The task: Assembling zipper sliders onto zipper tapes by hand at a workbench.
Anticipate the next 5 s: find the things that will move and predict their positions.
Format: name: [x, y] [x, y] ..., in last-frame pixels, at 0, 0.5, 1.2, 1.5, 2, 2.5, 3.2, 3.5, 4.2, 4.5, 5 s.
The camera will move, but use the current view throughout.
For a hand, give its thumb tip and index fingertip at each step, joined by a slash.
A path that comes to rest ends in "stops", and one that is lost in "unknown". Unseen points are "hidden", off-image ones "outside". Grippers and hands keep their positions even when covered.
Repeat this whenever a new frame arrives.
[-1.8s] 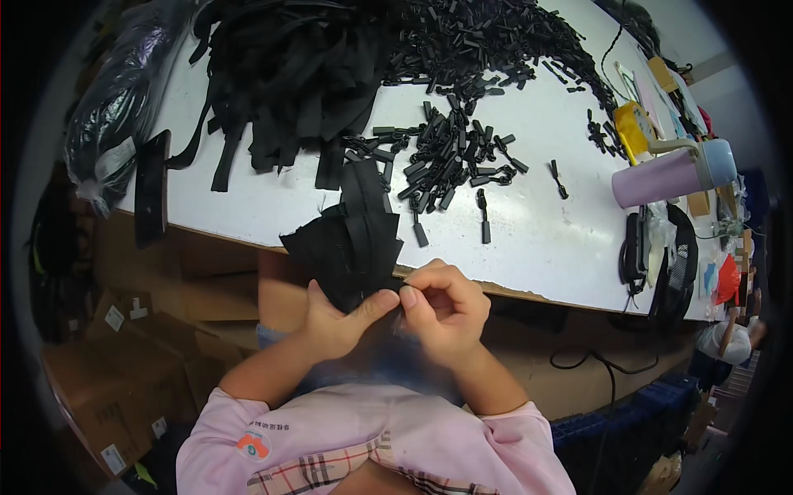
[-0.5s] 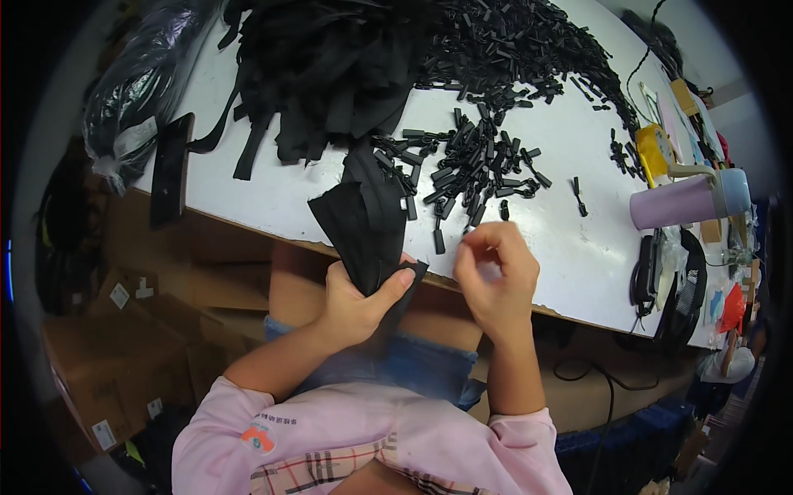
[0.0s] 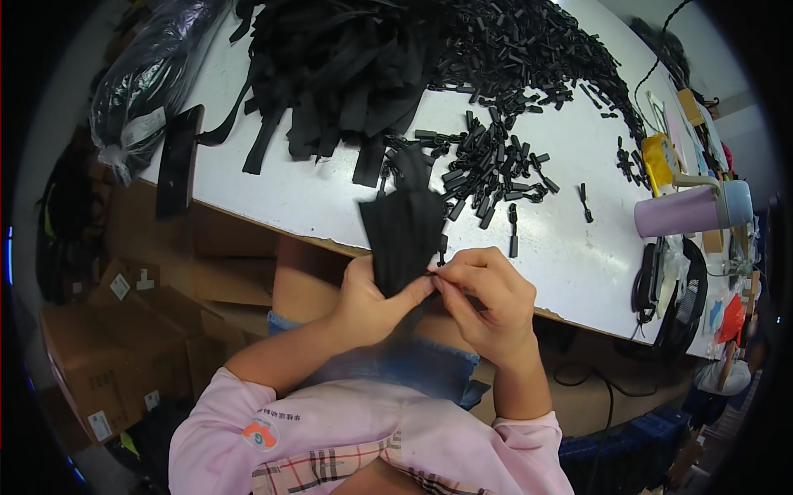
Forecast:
bundle of black zipper tapes: [403, 238] [359, 236] [367, 235] [375, 239] [357, 221] [358, 237] [338, 221] [335, 222] [384, 226] [383, 230] [386, 235]
black zipper slider: hidden hidden hidden hidden hidden hidden hidden [493, 230] [489, 229] [433, 248] [443, 248]
left hand: [429, 281]/[430, 269] [420, 277]/[423, 250] [419, 278]/[427, 256] [420, 289]/[426, 272] [400, 261]/[399, 261] [403, 293]/[405, 271] [382, 262]/[386, 249] [387, 262]/[386, 247] [417, 275]/[421, 262] [424, 276]/[426, 261] [420, 284]/[422, 270]
right hand: [448, 278]/[449, 269] [433, 282]/[441, 272] [430, 290]/[427, 285] [430, 295]/[426, 290] [399, 326]/[408, 311] [421, 299]/[428, 299] [476, 229]/[477, 215] [507, 242]/[515, 226] [485, 236]/[487, 224] [440, 278]/[444, 268] [448, 278]/[450, 264]

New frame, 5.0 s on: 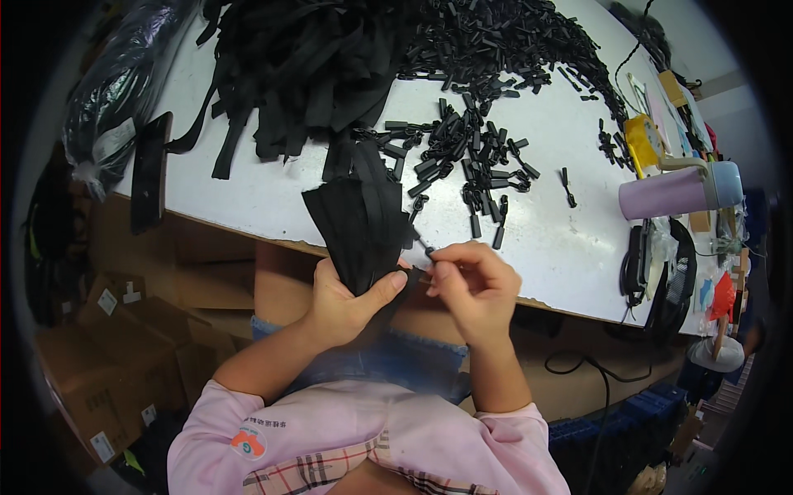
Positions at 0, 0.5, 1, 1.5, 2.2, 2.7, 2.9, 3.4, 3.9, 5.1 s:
bundle of black zipper tapes: [361, 233] [369, 236] [375, 237] [377, 236] [382, 234] [367, 233] [378, 234] [361, 229] [367, 234] [342, 237]
black zipper slider: [421, 243] [412, 258] [418, 260] [419, 258] [420, 259] [415, 255] [419, 261] [409, 251] [416, 258] [404, 242]
left hand: [400, 280]/[401, 266] [404, 279]/[407, 264] [401, 277]/[405, 263] [404, 277]/[407, 260] [401, 276]/[402, 262] [401, 276]/[402, 261] [401, 278]/[403, 261] [400, 280]/[401, 265] [403, 280]/[404, 265] [401, 274]/[402, 250]
right hand: [428, 273]/[429, 259] [427, 277]/[419, 264] [426, 279]/[426, 263] [425, 277]/[427, 264] [423, 278]/[422, 262] [426, 279]/[420, 264] [422, 282]/[422, 264] [421, 282]/[418, 266] [421, 281]/[419, 259] [415, 282]/[419, 269]

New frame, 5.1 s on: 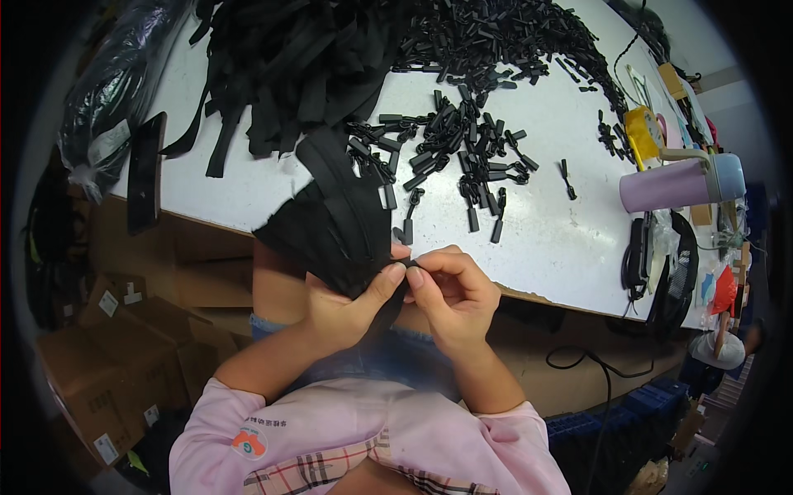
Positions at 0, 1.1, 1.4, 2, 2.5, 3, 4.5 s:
bundle of black zipper tapes: [337, 233] [346, 228] [338, 237] [339, 250] [370, 226] [341, 249] [346, 224]
black zipper slider: [400, 238] [397, 251] [396, 255] [401, 262] hidden hidden hidden
left hand: [397, 270]/[398, 246] [395, 276]/[401, 260] [394, 279]/[397, 264] [396, 290]/[395, 279] [395, 276]/[393, 270] [395, 300]/[386, 284] [398, 270]/[402, 250]
right hand: [411, 278]/[416, 265] [413, 285]/[415, 274] [407, 285]/[413, 269] [407, 293]/[413, 279] [391, 287]/[392, 263] [410, 289]/[410, 288] [427, 260]/[414, 250]

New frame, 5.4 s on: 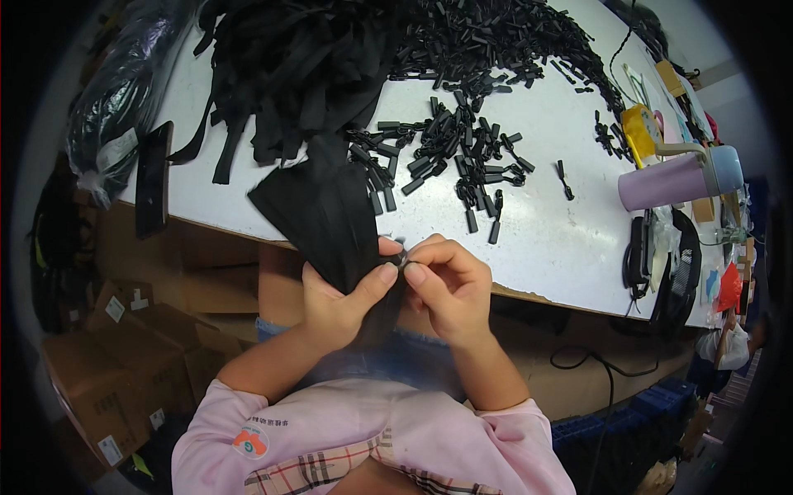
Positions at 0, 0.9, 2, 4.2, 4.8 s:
bundle of black zipper tapes: [330, 225] [341, 226] [351, 236] [354, 222] [324, 223]
black zipper slider: [470, 213] [470, 213] [470, 213] [422, 263] [396, 255]
right hand: [411, 271]/[410, 265] [408, 266]/[411, 266] [387, 291]/[406, 275] [425, 264]/[419, 250] [410, 273]/[416, 255]

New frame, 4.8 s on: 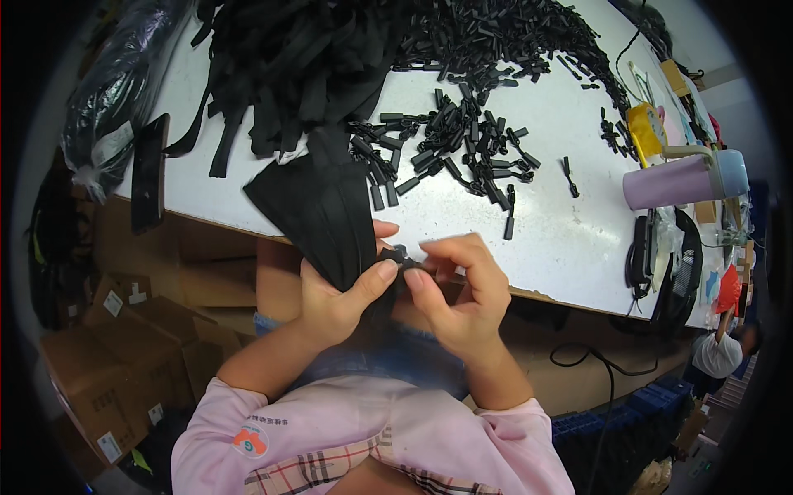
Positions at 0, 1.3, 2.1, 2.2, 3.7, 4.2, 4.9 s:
bundle of black zipper tapes: [325, 218] [337, 229] [336, 228] [334, 234] [333, 217] [350, 225] [341, 223]
left hand: [390, 262]/[390, 237] [394, 274]/[404, 253] [396, 268]/[400, 264] [391, 269]/[396, 265] [387, 265]/[388, 256] [405, 268]/[406, 254] [407, 271]/[405, 257]
right hand: [413, 270]/[421, 252] [405, 273]/[407, 273] [402, 283]/[409, 274] [396, 296]/[408, 289] [468, 208]/[477, 197] [438, 258]/[427, 255] [418, 249]/[419, 244]

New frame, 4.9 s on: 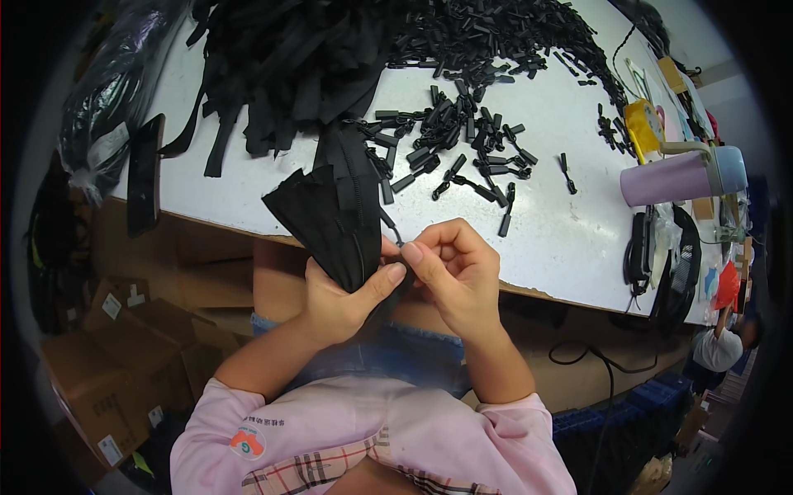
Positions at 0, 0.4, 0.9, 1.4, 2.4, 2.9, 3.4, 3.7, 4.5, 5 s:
bundle of black zipper tapes: [335, 223] [319, 226] [331, 220] [342, 224] [364, 223] [338, 227] [347, 223] [330, 221] [343, 209] [349, 217]
black zipper slider: [392, 226] [399, 239] [406, 242] hidden hidden hidden hidden hidden hidden hidden
black zipper slider: [451, 174] [451, 174] [451, 174] [451, 174] [451, 174] [451, 174] [451, 174] [451, 174] [448, 172] [405, 216]
left hand: [402, 270]/[400, 256] [390, 266]/[391, 240] [391, 268]/[401, 246] [395, 272]/[404, 250] [387, 271]/[393, 266] [393, 277]/[394, 267] [389, 270]/[392, 268] [389, 272]/[389, 251] [383, 255]/[392, 251] [399, 262]/[399, 250]
right hand: [413, 249]/[413, 243] [408, 272]/[415, 260] [408, 269]/[410, 263] [411, 274]/[402, 281] [389, 274]/[407, 228] [407, 280]/[400, 277] [400, 273]/[398, 264] [406, 271]/[403, 267] [442, 207]/[452, 206] [421, 260]/[422, 249]

